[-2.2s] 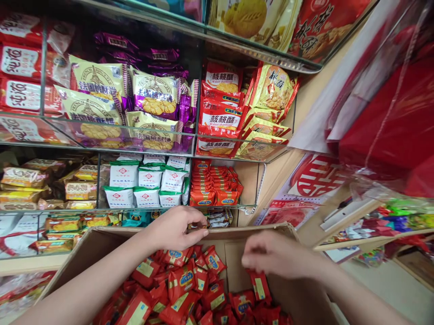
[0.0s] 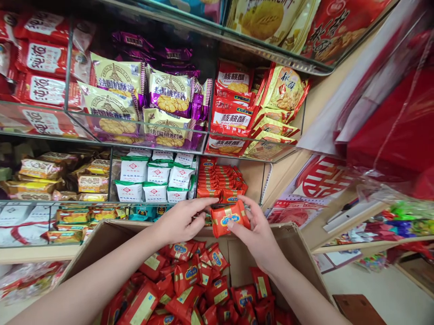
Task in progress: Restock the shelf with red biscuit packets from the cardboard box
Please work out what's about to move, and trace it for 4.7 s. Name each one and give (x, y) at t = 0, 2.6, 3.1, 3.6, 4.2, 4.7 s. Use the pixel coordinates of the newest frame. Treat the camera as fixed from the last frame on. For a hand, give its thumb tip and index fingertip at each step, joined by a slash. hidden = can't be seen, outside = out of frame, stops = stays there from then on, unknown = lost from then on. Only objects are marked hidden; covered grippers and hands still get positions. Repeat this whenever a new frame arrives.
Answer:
red biscuit packet: hidden hidden hidden hidden (239, 245) (229, 237)
left hand: (203, 215)/(219, 200) (208, 219)/(215, 221) (210, 219)/(216, 220) (210, 219)/(215, 221) (213, 219)/(219, 216) (213, 221)/(218, 220)
right hand: (229, 222)/(238, 201) (250, 202)/(252, 203) (246, 314)/(232, 296) unknown

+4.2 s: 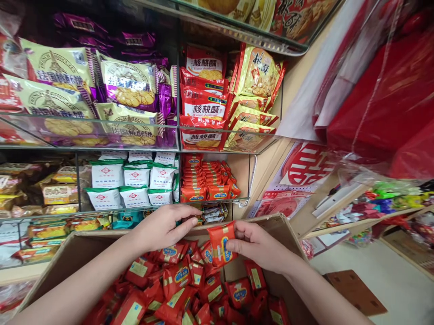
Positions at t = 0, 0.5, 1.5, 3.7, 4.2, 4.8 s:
red biscuit packet: (222, 245) (213, 238) (241, 181) (230, 190) (232, 193) hidden
left hand: (196, 220)/(203, 216) (196, 222)/(202, 221) (197, 222)/(203, 220) (191, 223)/(199, 220) (216, 197)/(221, 195) (231, 188)/(234, 186)
right hand: (226, 246)/(222, 242) (216, 244)/(214, 235) (245, 186)/(245, 171) (222, 185)/(225, 185) (221, 183)/(224, 182) (226, 174)/(225, 174)

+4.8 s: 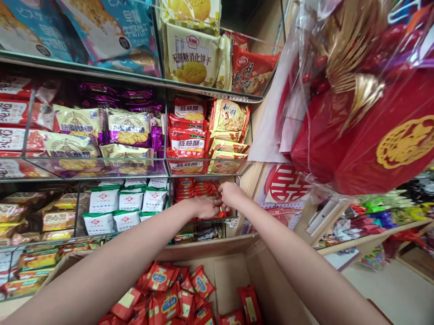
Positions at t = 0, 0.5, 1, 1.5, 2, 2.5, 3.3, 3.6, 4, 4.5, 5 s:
left hand: (220, 210)/(224, 207) (228, 206)/(225, 202) (231, 208)/(226, 209) (232, 207)/(224, 206) (229, 196)/(225, 194) unknown
right hand: (215, 197)/(215, 196) (256, 293)/(248, 299) (258, 315)/(255, 311) (260, 319)/(255, 311) (261, 318)/(257, 313) (260, 323)/(254, 314) (259, 324)/(251, 309) (259, 321)/(251, 308) (260, 323)/(250, 306) (258, 321)/(252, 307) (257, 319)/(250, 306)

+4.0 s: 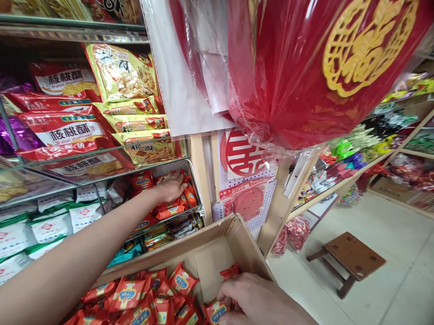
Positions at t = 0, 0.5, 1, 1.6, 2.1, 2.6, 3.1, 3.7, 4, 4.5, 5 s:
red biscuit packet: hidden hidden hidden hidden hidden hidden outside outside (147, 200) (145, 193) (135, 195)
left hand: (187, 185)/(184, 179) (188, 183)/(184, 177) (195, 190)/(190, 179) (187, 205)/(188, 189) (158, 275)/(179, 246) outside/(135, 314) outside (96, 316)/(122, 297) (83, 260)/(99, 253) (92, 256)/(101, 254) (95, 253)/(103, 250)
right hand: outside/(218, 306) outside/(220, 307) (224, 322)/(220, 305) (225, 320)/(223, 306) outside/(228, 320) unknown

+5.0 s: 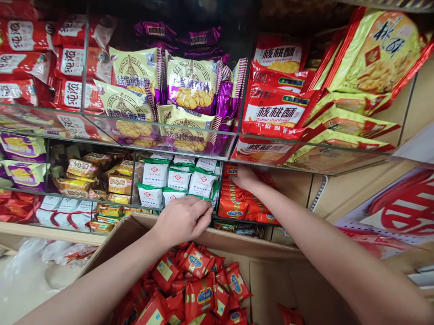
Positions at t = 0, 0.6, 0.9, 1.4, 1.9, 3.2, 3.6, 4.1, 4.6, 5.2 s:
red biscuit packet: hidden hidden hidden (214, 295) (232, 260) (234, 260) (252, 178) (232, 174) (230, 173) (233, 172)
left hand: (210, 210)/(209, 209) (208, 213)/(207, 214) (208, 217)/(207, 219) (208, 222)/(207, 220) (212, 239)/(217, 240) (214, 250)/(225, 213) (215, 242)/(220, 226) (211, 237)/(217, 227) (212, 238)/(218, 229) (211, 234)/(217, 225)

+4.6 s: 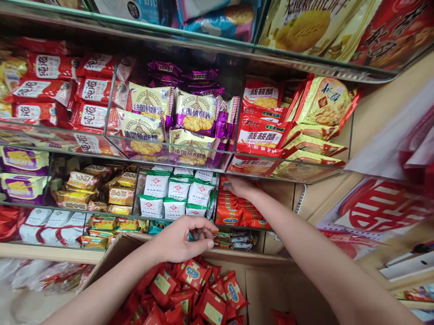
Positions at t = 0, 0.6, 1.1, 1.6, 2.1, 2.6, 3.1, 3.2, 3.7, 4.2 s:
red biscuit packet: hidden hidden hidden hidden (238, 299) (248, 238) (246, 238) (249, 240) (240, 187) (227, 184)
left hand: (212, 244)/(218, 235) (211, 240)/(216, 232) (213, 242)/(217, 234) (211, 242)/(213, 233) (210, 239)/(213, 232) (241, 246)/(241, 222) (236, 240)/(238, 231) (235, 240)/(236, 232) (233, 236)/(231, 234) (234, 239)/(233, 239)
right hand: (224, 189)/(219, 176) (228, 190)/(229, 176) (232, 310)/(222, 299) unknown

